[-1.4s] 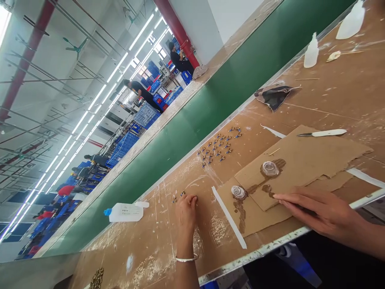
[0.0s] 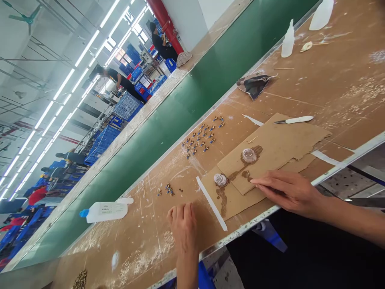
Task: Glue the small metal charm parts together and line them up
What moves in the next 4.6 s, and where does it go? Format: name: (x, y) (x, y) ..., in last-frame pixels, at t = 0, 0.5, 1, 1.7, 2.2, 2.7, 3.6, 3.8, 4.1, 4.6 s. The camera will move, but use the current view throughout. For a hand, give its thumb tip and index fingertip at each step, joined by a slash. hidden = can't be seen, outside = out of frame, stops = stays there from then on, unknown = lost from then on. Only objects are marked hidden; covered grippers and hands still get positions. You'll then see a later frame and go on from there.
small gold and blue metal charm: (160, 193) (160, 193) (160, 193) (160, 193) hidden hidden (199, 217) (203, 213) (212, 196) (230, 171)
left hand: (188, 203)/(191, 202) (193, 222)/(194, 212) (196, 223)/(197, 211) (186, 214)/(186, 206) (170, 189)/(169, 190) (162, 189)/(159, 189) (198, 219)/(192, 216) (200, 212)/(198, 210) (211, 197)/(204, 194) (232, 167)/(223, 172)
right hand: (263, 184)/(252, 182) (263, 186)/(251, 184) (262, 186)/(251, 185) (261, 186)/(252, 183) (263, 185)/(252, 182) (263, 184)/(253, 182) (266, 184)/(257, 181) (268, 184)/(258, 180) (270, 180)/(260, 176) (272, 178)/(262, 175)

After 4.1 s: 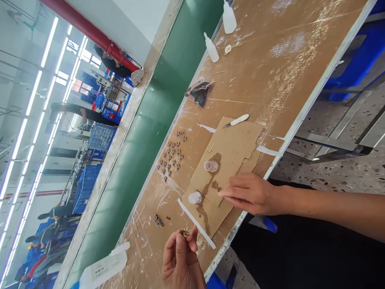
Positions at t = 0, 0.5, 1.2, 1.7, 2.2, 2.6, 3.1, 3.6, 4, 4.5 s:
small gold and blue metal charm: (185, 234) (192, 203) (198, 171) (200, 167) (200, 167) (192, 175) (182, 239) (184, 239) stops
left hand: (179, 240)/(176, 234) (189, 202)/(187, 204) (201, 166)/(197, 169) (203, 163)/(198, 167) (203, 162)/(198, 167) (197, 170)/(192, 175) (178, 239)/(176, 242) (181, 240)/(181, 242) (183, 237)/(182, 240) (182, 236)/(183, 239)
right hand: (228, 198)/(220, 196) (229, 195)/(222, 194) (231, 191)/(226, 190) (230, 189)/(225, 187) (230, 189)/(225, 186) (232, 188)/(226, 187) (230, 194)/(221, 191) (229, 196)/(220, 196) stops

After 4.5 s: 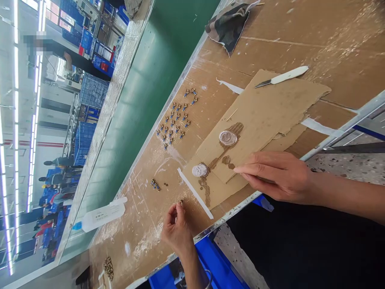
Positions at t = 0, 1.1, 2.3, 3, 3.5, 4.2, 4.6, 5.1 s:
small gold and blue metal charm: (180, 202) (181, 199) (226, 233) (226, 236) (221, 238) (230, 241) (225, 240) (229, 239)
tiny brass charm cap: (182, 201) (182, 199) (228, 233) (227, 236) (222, 238) (232, 243) (226, 245) (230, 243)
left hand: (178, 204)/(178, 205) (181, 198)/(181, 203) (226, 245)/(219, 235) (228, 255)/(224, 240) (221, 249)/(225, 252) (227, 256)/(234, 257) (227, 251)/(219, 247) (229, 254)/(223, 242)
right hand: (247, 175)/(236, 174) (248, 174)/(239, 171) (237, 237)/(231, 234) (236, 238)/(230, 235) (233, 232)/(225, 231) (232, 232)/(226, 229) (234, 239)/(227, 238) (236, 242)/(231, 239)

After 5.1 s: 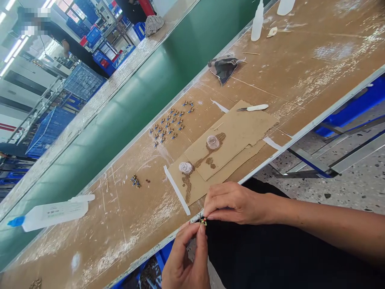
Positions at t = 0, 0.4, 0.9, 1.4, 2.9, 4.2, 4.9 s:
small gold and blue metal charm: (203, 221) (204, 221) (200, 220) (160, 157) hidden hidden hidden
tiny brass charm cap: (205, 222) (205, 223) (201, 222) (161, 156) hidden hidden hidden
left hand: (202, 235)/(197, 228) (202, 240)/(201, 229) (197, 236)/(197, 229) (159, 157)/(159, 161) (146, 188)/(151, 186) (165, 213)/(163, 204) (164, 213)/(163, 204)
right hand: (209, 219)/(205, 220) (210, 218)/(207, 220) (210, 214)/(204, 214) (229, 171)/(218, 171) (225, 175)/(215, 173) (221, 175)/(213, 176) (222, 176)/(214, 177)

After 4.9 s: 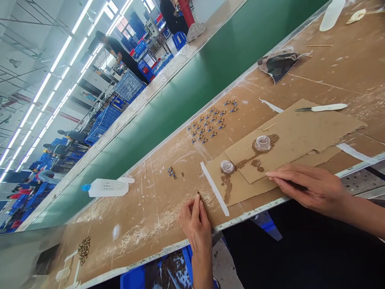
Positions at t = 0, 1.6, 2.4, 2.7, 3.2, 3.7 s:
small gold and blue metal charm: hidden (178, 176) (234, 151) (258, 134) (268, 130) (269, 129)
left hand: (200, 205)/(199, 197) (180, 178)/(175, 180) (239, 152)/(223, 152) (266, 132)/(248, 136) (274, 129)/(258, 135) (275, 129)/(262, 135)
right hand: (278, 177)/(270, 176) (284, 175)/(269, 173) (292, 172)/(278, 168) (294, 168)/(280, 166) (290, 168)/(282, 167) (301, 164)/(287, 165)

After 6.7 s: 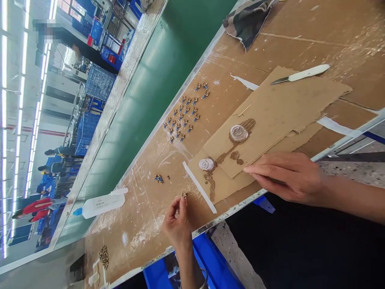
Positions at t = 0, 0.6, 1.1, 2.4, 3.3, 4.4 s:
tiny brass charm cap: (186, 194) (186, 194) (186, 194) (187, 192) (187, 190) (226, 234)
small gold and blue metal charm: hidden (183, 194) (184, 194) (185, 193) (186, 191) (225, 234)
right hand: (256, 175)/(248, 173) (256, 173)/(248, 170) (257, 173)/(249, 169) (259, 174)/(246, 171) (258, 173)/(250, 169) (234, 236)/(228, 236)

